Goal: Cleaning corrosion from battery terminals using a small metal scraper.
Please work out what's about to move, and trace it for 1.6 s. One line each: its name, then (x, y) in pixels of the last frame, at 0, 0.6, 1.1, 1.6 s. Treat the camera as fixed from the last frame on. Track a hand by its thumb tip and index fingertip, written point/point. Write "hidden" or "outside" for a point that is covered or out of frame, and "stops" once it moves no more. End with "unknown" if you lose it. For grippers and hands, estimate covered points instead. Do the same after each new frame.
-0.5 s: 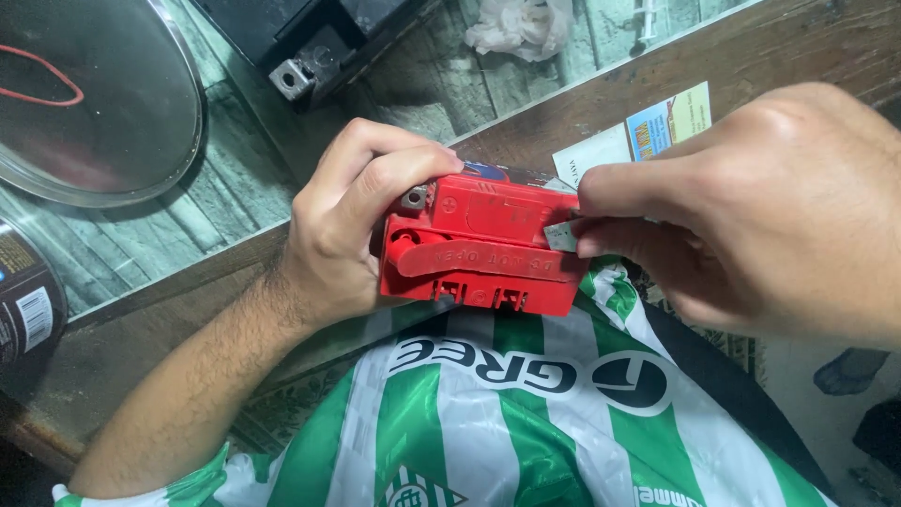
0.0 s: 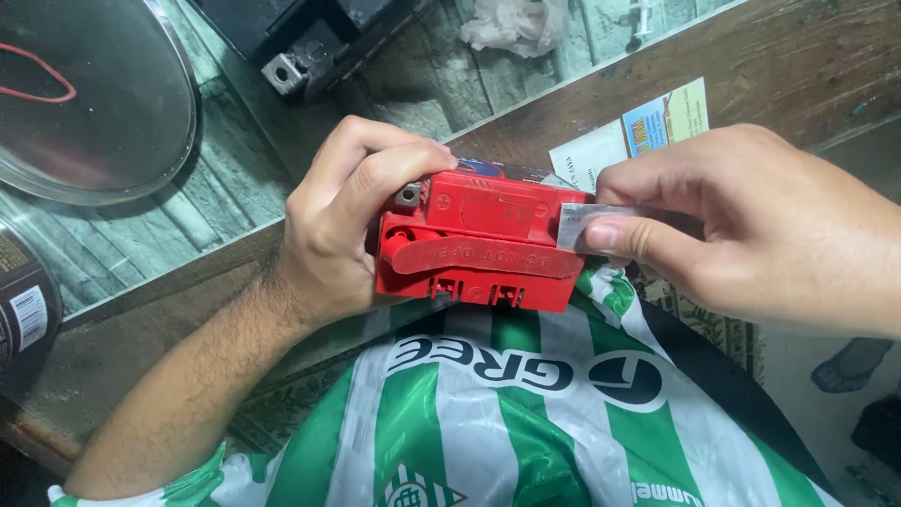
small metal scraper: (580, 225) (586, 220) (595, 217) (598, 199)
left hand: (465, 208)/(442, 155) (481, 262)/(441, 154) (474, 230)/(439, 154) (488, 248)/(423, 164)
right hand: (589, 230)/(660, 263) (585, 231)/(651, 278) (604, 231)/(647, 268) (612, 221)/(643, 256)

